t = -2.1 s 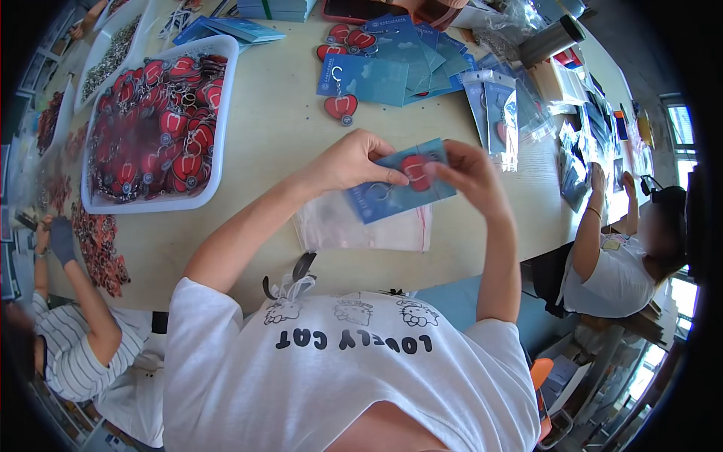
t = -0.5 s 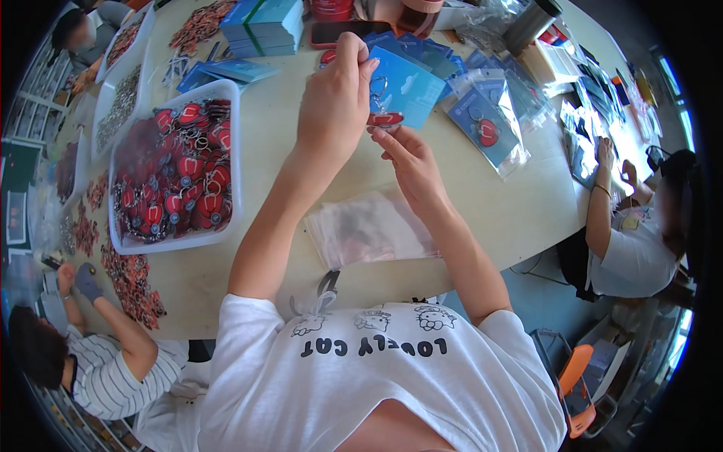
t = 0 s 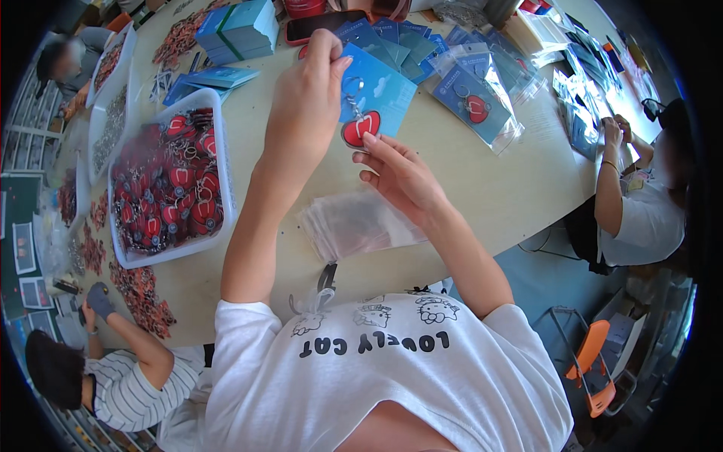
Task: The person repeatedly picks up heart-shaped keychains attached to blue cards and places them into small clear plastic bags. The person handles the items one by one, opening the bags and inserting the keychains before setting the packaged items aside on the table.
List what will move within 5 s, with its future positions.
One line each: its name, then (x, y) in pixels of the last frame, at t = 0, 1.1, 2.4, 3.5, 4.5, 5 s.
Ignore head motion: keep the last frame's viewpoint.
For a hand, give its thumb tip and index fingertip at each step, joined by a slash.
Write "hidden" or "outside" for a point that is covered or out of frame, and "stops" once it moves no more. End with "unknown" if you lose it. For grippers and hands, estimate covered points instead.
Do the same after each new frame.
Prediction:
blue card with heart keychain: (373, 96) (405, 123) (445, 126) (388, 198) (484, 87) (484, 87)
small clear plastic bag: hidden hidden (379, 201) (377, 206) (487, 90) (487, 90)
left hand: (346, 55)/(334, 53) (363, 116)/(350, 111) (363, 175)/(363, 176) (387, 212)/(394, 179) (358, 28)/(344, 28) (359, 31)/(343, 23)
right hand: (371, 136)/(359, 141) (445, 134)/(441, 125) (481, 143)/(477, 131) (419, 179)/(422, 174) (524, 129)/(533, 123) (366, 106)/(371, 71)

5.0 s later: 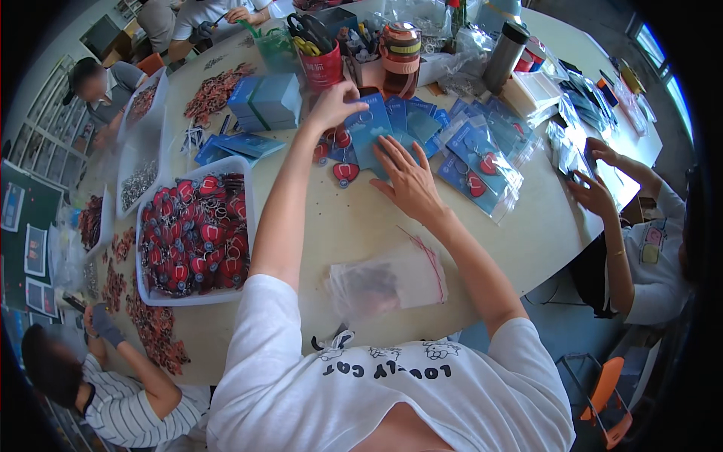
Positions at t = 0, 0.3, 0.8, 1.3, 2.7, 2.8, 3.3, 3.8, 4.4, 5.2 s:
blue card with heart keychain: (369, 130) (392, 100) (456, 172) (468, 202) (422, 252) (409, 262) (389, 269) (417, 231) (445, 175) (490, 146)
small clear plastic bag: hidden hidden (388, 277) (385, 274) (400, 266) (397, 269) (385, 272) (417, 228) (448, 174) (491, 148)
left hand: (368, 108)/(354, 100) (391, 71)/(371, 62) (382, 232)/(368, 214) (381, 258)/(373, 255) (406, 263)/(406, 257) (406, 265)/(407, 257) (405, 256)/(409, 247) (407, 194)/(420, 198) (389, 184)/(392, 163) (373, 166)/(368, 155)
right hand: (376, 181)/(379, 148) (403, 158)/(428, 136) (489, 191)/(475, 198) (495, 209)/(488, 209) (439, 239)/(442, 228) (423, 250)/(426, 238) (429, 253)/(436, 252) (470, 208)/(465, 175) (493, 174)/(490, 173) (524, 175)/(525, 167)

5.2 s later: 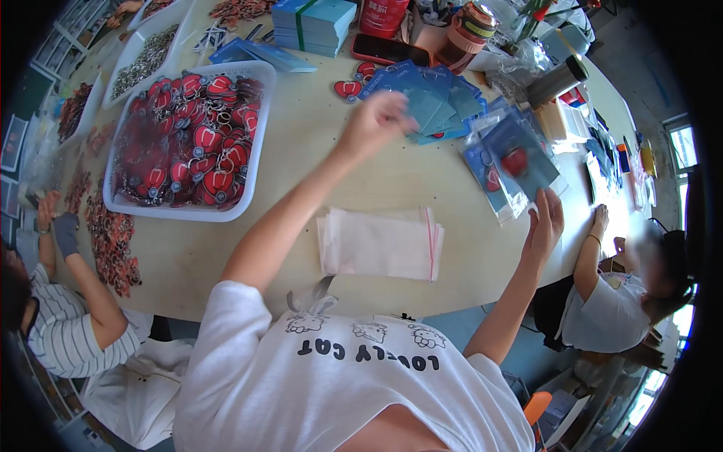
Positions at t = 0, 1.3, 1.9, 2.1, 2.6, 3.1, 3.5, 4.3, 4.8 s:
blue card with heart keychain: hidden (463, 75) (451, 88) (452, 120) (466, 185) (468, 197) (465, 199) (456, 224) (402, 243)
left hand: (411, 122)/(408, 110) (472, 24)/(456, 15) (453, 37)/(440, 29) (445, 88)/(429, 77) (390, 220)/(388, 207) (382, 214)/(384, 210) (393, 212)/(391, 211) (410, 220)/(410, 216) (408, 242)/(416, 218)
right hand: (542, 192)/(544, 185) (455, 114)/(430, 107) (445, 125)/(436, 122) (488, 159)/(479, 157) (507, 207)/(495, 207) (506, 214)/(495, 216) (510, 204)/(502, 205) (491, 209)/(490, 209) (440, 223)/(441, 219)

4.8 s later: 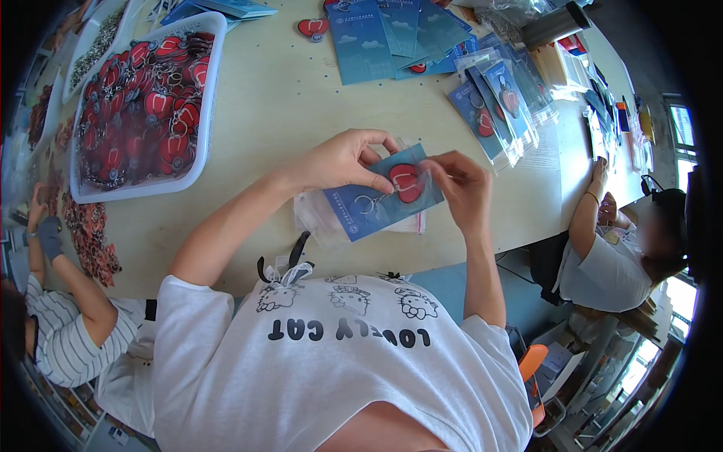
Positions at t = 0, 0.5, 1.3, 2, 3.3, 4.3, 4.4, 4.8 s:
blue card with heart keychain: (384, 192) (379, 192) (501, 73) stops
small clear plastic bag: (367, 198) (370, 195) (504, 76) stops
blue backing card: (361, 45) (361, 45) (358, 47) (343, 33) (83, 174) (174, 82) (179, 82) (199, 84)
red heart keychain: hidden hidden hidden hidden (174, 146) (189, 114) (200, 122) (221, 123)
left hand: (391, 191)/(398, 163) (417, 174)/(423, 136) (360, 35)/(344, 2) (312, 20)/(315, 13) (66, 202)/(64, 191) (149, 96)/(148, 76) (151, 92)/(147, 74) (180, 77)/(178, 62)
right hand: (426, 168)/(428, 164) (438, 182)/(434, 168) (491, 109)/(513, 106) (397, 57)/(383, 66) (175, 118)/(170, 115) (181, 68)/(195, 56) (188, 68)/(204, 54) (213, 77)/(220, 50)

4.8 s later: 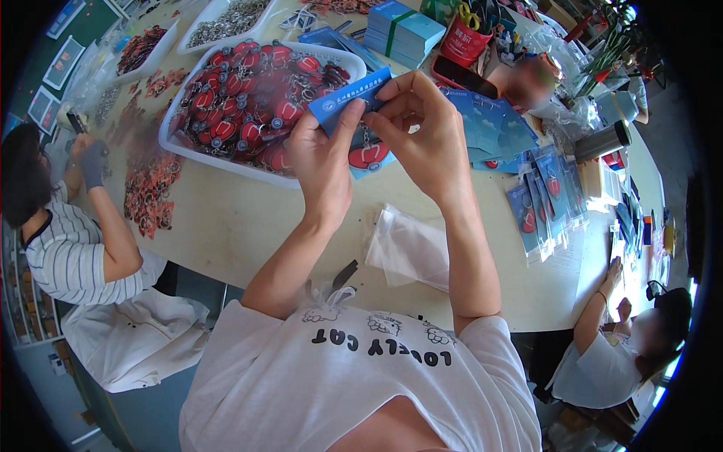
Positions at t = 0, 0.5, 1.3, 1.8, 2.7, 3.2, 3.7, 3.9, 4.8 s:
blue backing card: (355, 115) (358, 108) (375, 111) (399, 105) (520, 197) (502, 225) (510, 218) (502, 203) (481, 233)
red heart keychain: (367, 153) (370, 150) (381, 157) (398, 146) (525, 224) (509, 245) (522, 239) (520, 221) (504, 239)
small clear plastic bag: hidden hidden hidden hidden (425, 251) (413, 244) (413, 232) (414, 232) (432, 237)
left hand: (354, 104)/(351, 91) (350, 98)/(351, 86) (352, 91)/(370, 90) (374, 85)/(385, 87) (438, 230)/(437, 203) (430, 226)/(433, 213) (426, 211)/(423, 203) (434, 213)/(429, 209) (463, 227)/(460, 224)
right hand: (374, 117)/(385, 100) (385, 112)/(391, 100) (384, 122)/(401, 94) (411, 136)/(457, 99) (528, 235)/(521, 230) (519, 253)/(514, 244) (529, 247)/(523, 242) (533, 227)/(524, 222) (516, 243)/(514, 231)

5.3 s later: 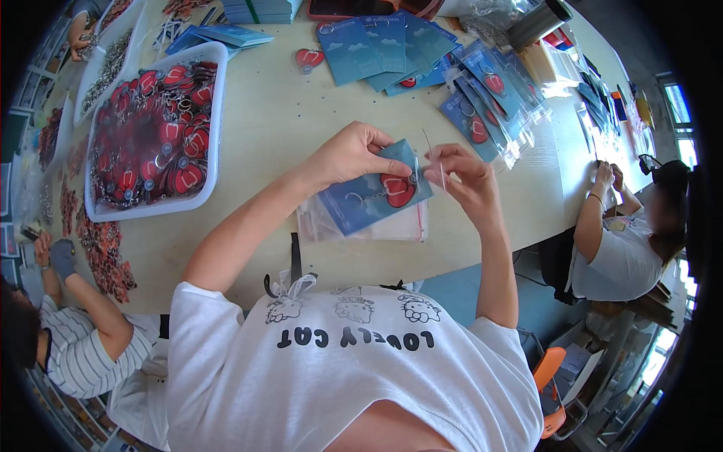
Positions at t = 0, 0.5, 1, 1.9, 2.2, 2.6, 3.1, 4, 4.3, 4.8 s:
blue backing card: (375, 188) (468, 112) (494, 91) stops
red heart keychain: (396, 188) (481, 129) (502, 106) stops
small clear plastic bag: (371, 190) (470, 114) (497, 96) stops
blue backing card: (348, 52) (348, 52) (354, 56) (72, 148) (148, 99) (222, 40) (306, 45) (292, 40) (315, 63) (326, 52)
red heart keychain: hidden hidden hidden (313, 42) (313, 42) (328, 48) (333, 55) (307, 80) (323, 99) (337, 83)
left hand: (404, 174)/(405, 164) (395, 60)/(389, 49) (332, 36)/(329, 25) (55, 171)/(57, 154) (136, 104)/(140, 86) (220, 36)/(227, 31) (293, 33)/(304, 29) (283, 26)/(292, 12) (305, 35)/(304, 24) (306, 20)/(299, 14)
right hand: (435, 173)/(433, 165) (513, 147)/(509, 138) (356, 65)/(378, 32) (321, 31)/(320, 19) (324, 48)/(317, 39) (322, 18)/(319, 11) (321, 17)/(325, 10) (315, 26)/outside (324, 50)/outside (337, 100)/(376, 62)

